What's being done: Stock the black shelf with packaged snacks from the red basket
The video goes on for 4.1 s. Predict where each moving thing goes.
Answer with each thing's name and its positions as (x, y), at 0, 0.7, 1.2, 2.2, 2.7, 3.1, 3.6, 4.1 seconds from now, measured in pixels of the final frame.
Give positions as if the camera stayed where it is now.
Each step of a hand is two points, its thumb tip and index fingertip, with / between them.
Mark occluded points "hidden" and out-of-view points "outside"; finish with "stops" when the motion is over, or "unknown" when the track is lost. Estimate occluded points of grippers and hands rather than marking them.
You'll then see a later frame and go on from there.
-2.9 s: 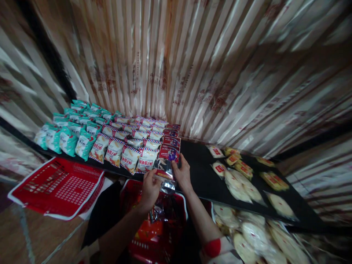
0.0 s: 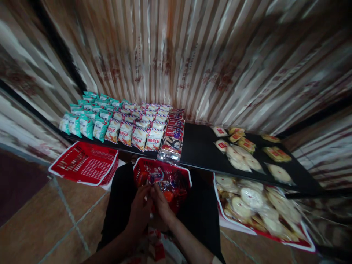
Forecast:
red and silver snack packet: (155, 180) (170, 166) (189, 140) (186, 112) (179, 113) stops
left hand: (149, 196)/(154, 189) (155, 185)/(153, 175) (179, 152)/(176, 146) unknown
right hand: (152, 190)/(149, 185) (176, 171)/(170, 172) (194, 136)/(197, 134) (188, 111)/(192, 106) (185, 111)/(183, 112) (182, 113)/(180, 115) (181, 113)/(180, 115) unknown

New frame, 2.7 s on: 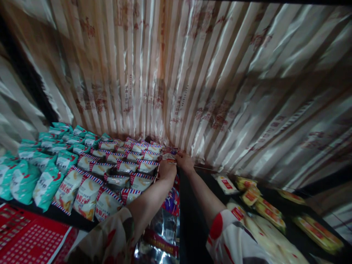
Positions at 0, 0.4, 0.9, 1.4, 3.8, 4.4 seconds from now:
left hand: (173, 165)/(175, 161) (172, 165)/(175, 163) (171, 165)/(176, 166) (183, 175)/(188, 177) outside outside

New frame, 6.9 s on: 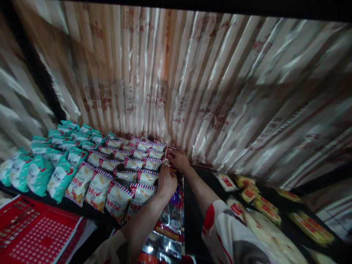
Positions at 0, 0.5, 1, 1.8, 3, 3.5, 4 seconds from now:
left hand: (170, 173)/(173, 169) (172, 176)/(175, 174) (177, 183)/(177, 178) (189, 202)/(190, 200) outside unknown
right hand: (170, 155)/(169, 155) (165, 156)/(166, 153) (163, 155)/(165, 152) (177, 168)/(174, 166) outside outside outside

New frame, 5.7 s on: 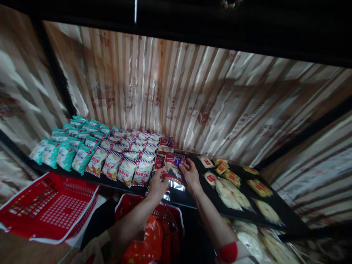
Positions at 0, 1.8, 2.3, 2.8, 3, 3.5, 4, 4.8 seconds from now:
red and silver snack packet: (174, 169) (165, 153) stops
right hand: (180, 164)/(184, 158) (166, 151)/(166, 150) (166, 151)/(165, 149) (160, 149)/(164, 144) (159, 149)/(163, 145) (161, 148)/(162, 145) (162, 146)/(164, 143) (177, 209)/(173, 207)

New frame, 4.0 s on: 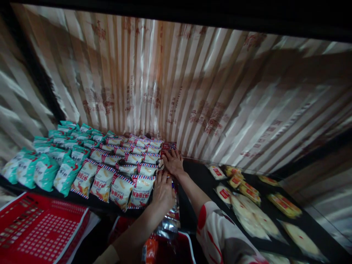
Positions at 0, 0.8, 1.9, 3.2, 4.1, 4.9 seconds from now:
red and silver snack packet: hidden (174, 252) outside (185, 218) (168, 178) (166, 179)
left hand: (172, 190)/(171, 177) outside outside (172, 240)/(172, 223) (160, 204)/(163, 193) (160, 203)/(163, 190)
right hand: (164, 156)/(165, 151) (185, 243)/(180, 238) outside (197, 237)/(195, 222) (174, 173)/(176, 166) (165, 170)/(166, 163)

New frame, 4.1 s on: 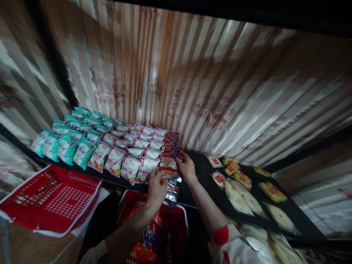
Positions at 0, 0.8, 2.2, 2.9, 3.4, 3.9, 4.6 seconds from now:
red and silver snack packet: hidden hidden hidden (154, 240) (148, 232) stops
left hand: (164, 180)/(167, 173) (164, 179)/(166, 171) (164, 180)/(168, 176) (142, 223)/(146, 220) (144, 225)/(143, 225) unknown
right hand: (177, 157)/(179, 152) (170, 155)/(170, 149) (164, 152)/(165, 147) (174, 211)/(170, 207) (147, 260)/(143, 252) (148, 261)/(143, 254) (160, 243)/(154, 241)

